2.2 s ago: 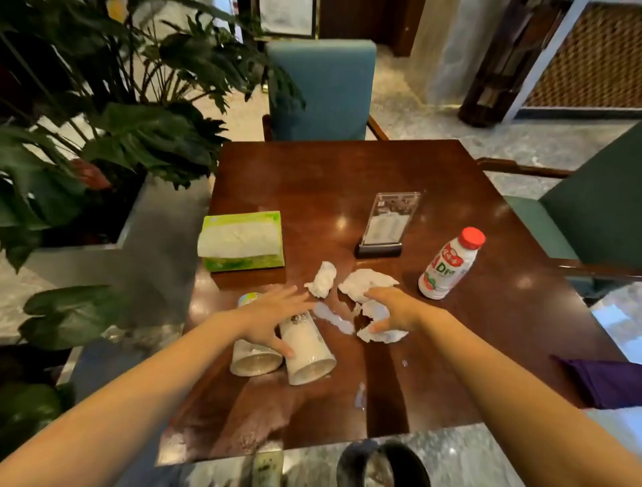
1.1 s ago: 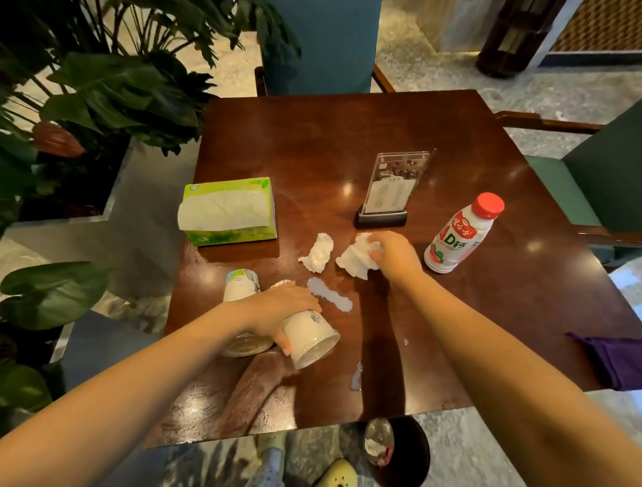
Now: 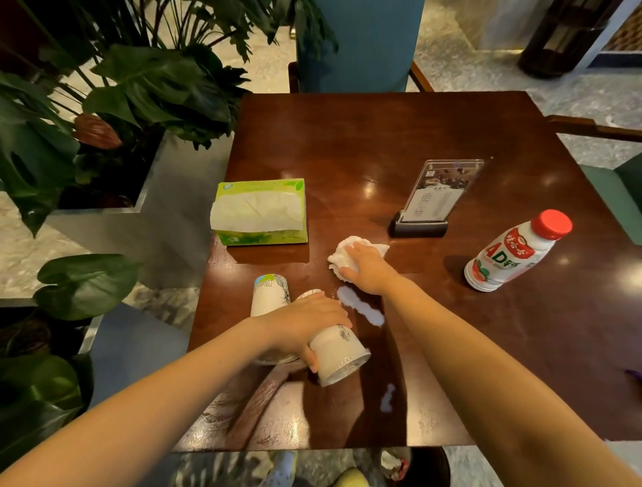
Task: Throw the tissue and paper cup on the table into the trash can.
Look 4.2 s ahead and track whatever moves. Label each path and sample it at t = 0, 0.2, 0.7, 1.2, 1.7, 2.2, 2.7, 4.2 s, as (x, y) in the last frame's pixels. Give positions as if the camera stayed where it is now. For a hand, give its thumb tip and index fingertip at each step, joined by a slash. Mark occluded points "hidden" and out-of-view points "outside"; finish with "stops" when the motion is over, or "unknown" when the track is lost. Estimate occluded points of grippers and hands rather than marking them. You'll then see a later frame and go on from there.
white paper cup: (335, 348) (335, 348) (333, 350) (384, 255) (480, 297) (573, 379) (595, 446) (405, 463)
crumpled white tissues: (353, 255) (352, 256) (364, 259) (456, 257) (588, 321) outside outside (438, 480)
left hand: (323, 366)/(352, 319) (323, 362)/(353, 318) (318, 365)/(352, 321) (396, 234)/(398, 243) (513, 287)/(516, 295) outside outside (575, 451)/(593, 413)
right hand: (342, 267)/(346, 248) (341, 260)/(345, 248) (370, 258)/(367, 245) (450, 254)/(456, 242) (512, 326)/(554, 295) (629, 432)/outside outside (438, 478)/outside

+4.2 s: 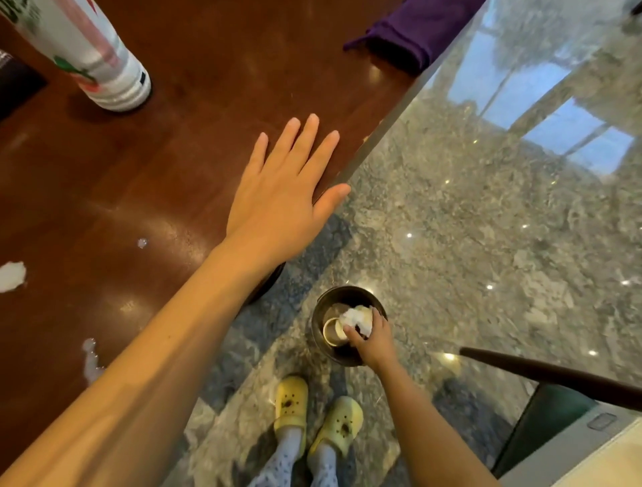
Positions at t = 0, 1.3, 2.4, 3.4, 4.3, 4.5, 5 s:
white paper cup: outside outside outside outside (360, 181) (431, 250) (406, 296)
left hand: (344, 183)/(333, 124) outside outside outside (299, 277)/(274, 179) (304, 282)/(288, 196) (311, 224)/(293, 159)

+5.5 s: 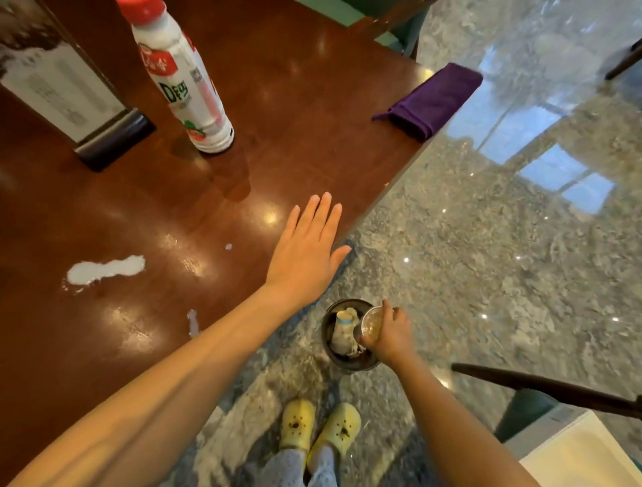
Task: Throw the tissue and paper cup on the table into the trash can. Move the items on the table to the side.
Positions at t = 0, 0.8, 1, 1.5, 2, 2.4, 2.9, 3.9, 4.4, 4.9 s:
white paper cup: (372, 325) (362, 348) (362, 348) (362, 348) (362, 348) hidden hidden hidden hidden hidden
acrylic menu stand: (62, 85) (62, 85) (62, 85) (62, 85) (62, 85) (62, 85) (53, 80) outside outside outside
white drink bottle with red cap: (182, 78) (182, 78) (182, 78) (182, 78) (182, 78) (182, 78) (180, 80) (16, 16) outside outside
left hand: (348, 244)/(335, 199) (352, 258)/(336, 204) (349, 253)/(335, 202) (365, 146)/(347, 118) (112, 169)/(105, 100) outside (37, 81)/outside outside outside outside
right hand: (355, 333)/(388, 299) (370, 326)/(389, 287) (393, 301)/(410, 254) (446, 147)/(481, 85) (255, 121)/(299, 40) (150, 108)/(186, 19) (166, 98)/(186, 63) outside outside outside

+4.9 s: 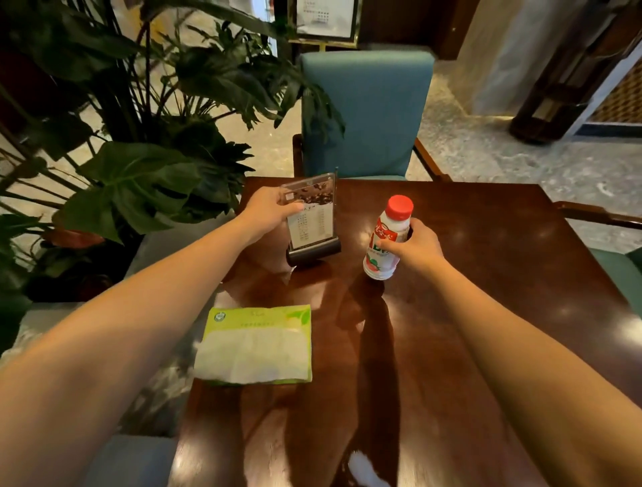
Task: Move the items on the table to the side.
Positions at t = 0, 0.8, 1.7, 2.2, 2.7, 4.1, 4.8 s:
acrylic menu stand: (311, 219) (303, 190) (296, 193) stops
white drink bottle with red cap: (387, 238) (366, 195) (354, 193) stops
green tissue box: (256, 344) (256, 344) (256, 344) (265, 344) (268, 334) (398, 249) (401, 236)
left hand: (304, 203)/(305, 198) (300, 174)/(302, 170) (258, 250)/(246, 230) (237, 379)/(231, 302) (235, 376)/(233, 300) (391, 271)/(391, 206) (397, 238)/(397, 192)
right hand: (376, 242)/(393, 222) (356, 198)/(370, 182) (339, 242)/(355, 224) (283, 365)/(288, 300) (290, 376)/(288, 301) (457, 277)/(450, 212) (443, 242)/(439, 197)

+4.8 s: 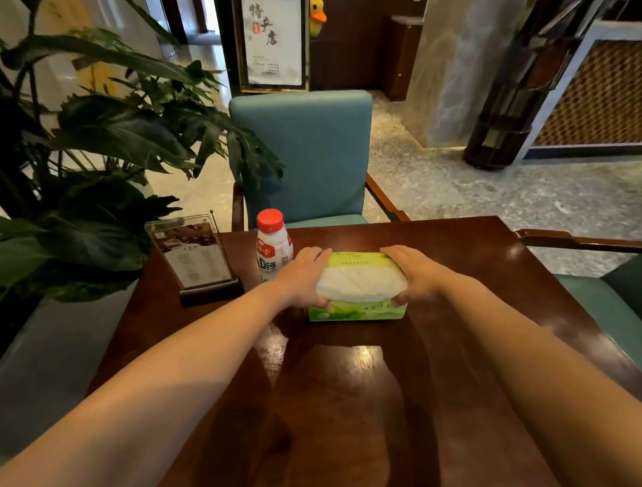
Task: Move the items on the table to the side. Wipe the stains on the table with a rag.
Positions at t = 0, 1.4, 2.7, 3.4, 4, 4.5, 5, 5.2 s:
purple rag: hidden hidden outside hidden hidden outside (418, 355) (401, 417)
left hand: (333, 305)/(330, 244) (585, 412)/(543, 307) outside unknown
right hand: (391, 305)/(381, 246) outside outside unknown

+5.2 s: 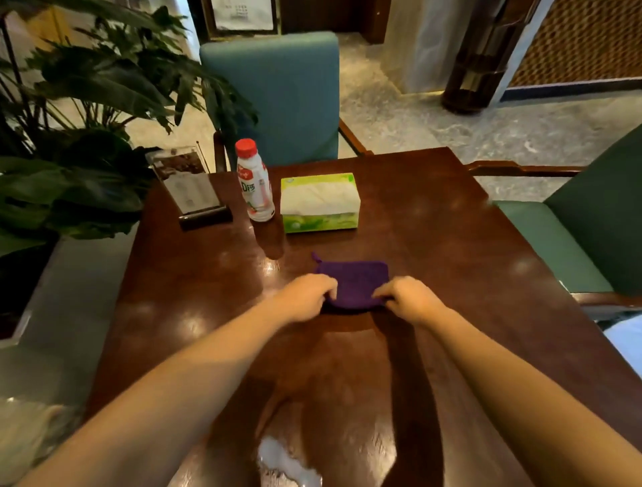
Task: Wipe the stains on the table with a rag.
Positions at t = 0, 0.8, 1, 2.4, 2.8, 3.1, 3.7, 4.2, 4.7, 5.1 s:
purple rag: (352, 283) (337, 282) (312, 275) (139, 360) (210, 341) (282, 315) (370, 349) (373, 452) outside outside
left hand: (320, 297)/(331, 298) (237, 330)/(226, 296) (233, 331)/(227, 296) outside/(116, 441) (172, 473)/(155, 424) (180, 471)/(164, 418) (172, 486)/(163, 415) outside/(160, 483) outside outside
right hand: (385, 303)/(372, 295) (308, 291)/(316, 262) (283, 283)/(291, 255) (108, 399)/(95, 365) (197, 370)/(179, 338) (265, 340)/(257, 302) (349, 356)/(348, 325) (353, 454)/(350, 416) outside outside

